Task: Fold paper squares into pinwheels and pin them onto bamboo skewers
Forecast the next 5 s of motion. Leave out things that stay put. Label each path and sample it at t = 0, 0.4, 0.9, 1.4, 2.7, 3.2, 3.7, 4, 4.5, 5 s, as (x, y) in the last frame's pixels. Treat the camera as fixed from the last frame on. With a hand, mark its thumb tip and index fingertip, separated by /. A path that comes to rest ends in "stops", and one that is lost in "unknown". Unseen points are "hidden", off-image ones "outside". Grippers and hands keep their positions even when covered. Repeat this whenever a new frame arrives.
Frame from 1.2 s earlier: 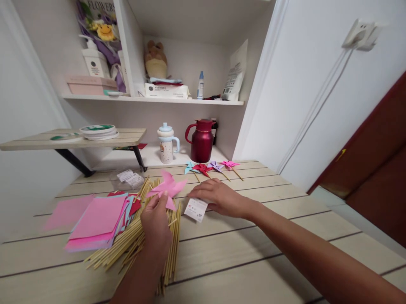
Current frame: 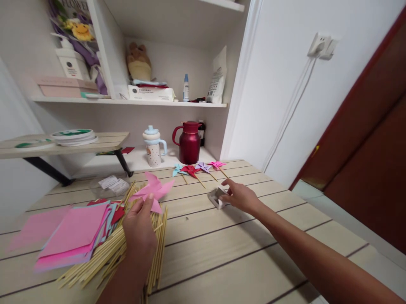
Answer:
pink paper pinwheel: (154, 191) (155, 190) (170, 192) (169, 194) (166, 194) (168, 194) (177, 196) (181, 197) (185, 198) (185, 197)
small white pin box: (218, 198) (182, 188) (177, 186) stops
small metal thumbtack: (187, 219) (187, 219) (187, 219) (187, 219) (188, 219) (188, 212) (188, 204) stops
left hand: (154, 196)/(151, 196) (154, 195)/(151, 193) (167, 196)/(166, 195) (167, 198)/(167, 197) (166, 197)/(165, 198) (166, 198)/(166, 199) (173, 200)/(171, 207) (179, 202)/(176, 206) (181, 202)/(180, 202) (183, 206)/(182, 204)
right hand: (222, 196)/(222, 187) (187, 184)/(187, 177) (193, 209)/(191, 210) (188, 213)/(181, 216) (189, 222)/(188, 223) (191, 210)/(192, 213) (189, 203)/(190, 205) (188, 206)/(188, 209) (188, 206)/(191, 210) (188, 203)/(190, 209)

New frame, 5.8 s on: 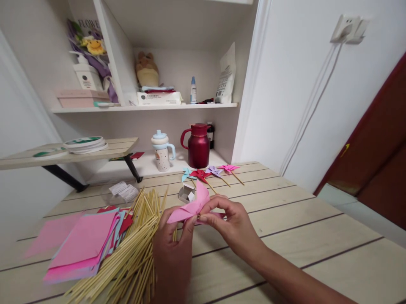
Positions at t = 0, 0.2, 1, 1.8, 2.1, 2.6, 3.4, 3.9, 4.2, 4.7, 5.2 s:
pink paper pinwheel: (195, 209) (197, 208) (196, 213) (196, 212) (197, 211) (198, 211) (202, 212) (216, 233) (222, 241) (223, 244) (221, 248)
left hand: (195, 216)/(192, 212) (194, 216)/(191, 212) (191, 220)/(194, 213) (192, 217)/(192, 215) (194, 217)/(194, 215) (196, 216)/(197, 220) (199, 220)/(200, 220) (205, 245)/(211, 238) (209, 239)/(216, 243) (206, 257)/(214, 246) (210, 244)/(216, 240)
right hand: (199, 215)/(201, 218) (200, 215)/(214, 210) (199, 217)/(203, 217) (200, 215)/(209, 216) (202, 215)/(209, 216) (201, 214)/(210, 215) (205, 215)/(213, 216) (220, 231)/(217, 205) (224, 237)/(222, 240) (230, 244)/(221, 240) (229, 239)/(224, 245)

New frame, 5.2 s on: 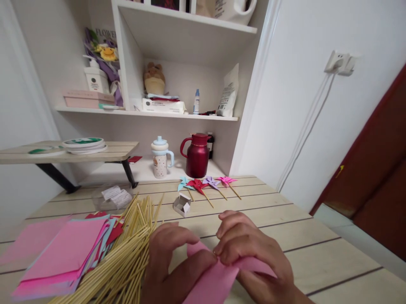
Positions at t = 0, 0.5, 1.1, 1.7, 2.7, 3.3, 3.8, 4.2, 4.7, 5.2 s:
pink paper pinwheel: (219, 270) (206, 234) (218, 266) (225, 224) (217, 231) (221, 233) (218, 235) (222, 235) (227, 245) (222, 262)
bamboo skewer: hidden hidden hidden hidden hidden hidden (152, 250) (152, 234) (171, 245) (197, 246)
left hand: (207, 265)/(213, 261) (199, 236)/(198, 239) (199, 269)/(209, 264) (182, 223)/(181, 200) (134, 275)/(140, 273) (143, 268)/(143, 273) (149, 248)/(153, 251) (152, 224)/(158, 230) (177, 223)/(181, 233) (204, 237)/(203, 243)
right hand: (228, 261)/(222, 268) (207, 237)/(212, 229) (219, 257)/(221, 267) (225, 220)/(225, 223) (215, 227)/(216, 228) (217, 231)/(217, 230) (217, 234)/(217, 233) (220, 232)/(221, 231) (222, 239)/(227, 242) (221, 248)/(225, 259)

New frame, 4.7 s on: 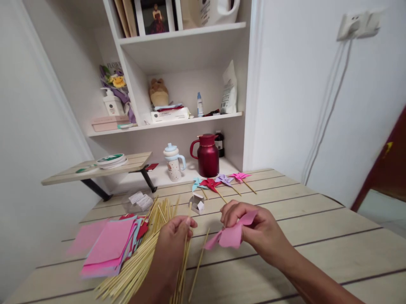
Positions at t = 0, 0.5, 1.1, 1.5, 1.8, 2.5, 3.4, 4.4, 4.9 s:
pink paper pinwheel: (231, 233) (225, 246) (239, 214) (243, 217) (235, 234) (226, 249) (223, 249) (229, 239) (226, 220)
bamboo skewer: (187, 236) (208, 236) (214, 236) (220, 235) (204, 229) (208, 235) (204, 232) (210, 234) (197, 229)
left hand: (189, 217)/(194, 227) (213, 228)/(214, 234) (215, 236)/(223, 243) (220, 239)/(224, 244) (206, 229)/(210, 228) (209, 238)/(210, 236) (207, 232)/(208, 235) (215, 238)/(217, 251) (205, 230)/(203, 238)
right hand: (227, 228)/(230, 230) (225, 235)/(227, 243) (239, 211)/(238, 211) (240, 213)/(242, 213) (234, 223)/(234, 227) (229, 240)/(224, 242) (227, 239)/(223, 241) (228, 227)/(228, 230) (228, 218)/(228, 218)

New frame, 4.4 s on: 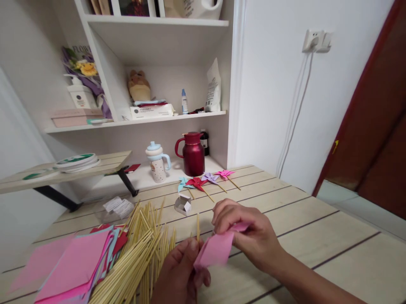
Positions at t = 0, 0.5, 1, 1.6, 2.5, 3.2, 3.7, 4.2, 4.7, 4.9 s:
pink paper pinwheel: (219, 245) (215, 223) (214, 245) (215, 251) (215, 257) (225, 262) (221, 264) (222, 264) (222, 266) (224, 267)
bamboo skewer: (198, 241) (184, 237) (192, 241) (194, 242) (182, 235) (205, 248) (209, 253) stops
left hand: (205, 245)/(207, 259) (192, 237)/(190, 245) (196, 238)/(201, 248) (196, 239)/(198, 240) (183, 232)/(189, 250) (207, 249)/(202, 277) (209, 256)/(210, 282) (214, 262)/(207, 288) (208, 254)/(207, 288) (210, 256)/(212, 290)
right hand: (217, 230)/(218, 235) (217, 220)/(216, 220) (218, 235)/(215, 241) (215, 236)/(215, 245) (217, 239)/(218, 249) (231, 248)/(222, 250) (228, 249)/(220, 252) (225, 248)/(221, 251) (227, 250)/(221, 252) (228, 253)/(222, 254)

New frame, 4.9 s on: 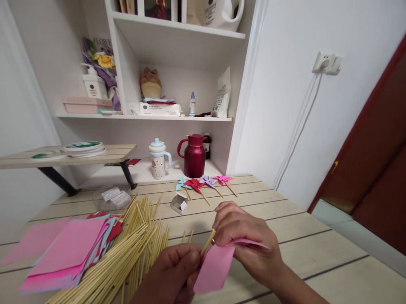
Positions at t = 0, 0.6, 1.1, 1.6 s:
left hand: (204, 251)/(202, 283) (204, 248)/(200, 275) (203, 249)/(193, 273) (206, 253)/(205, 273)

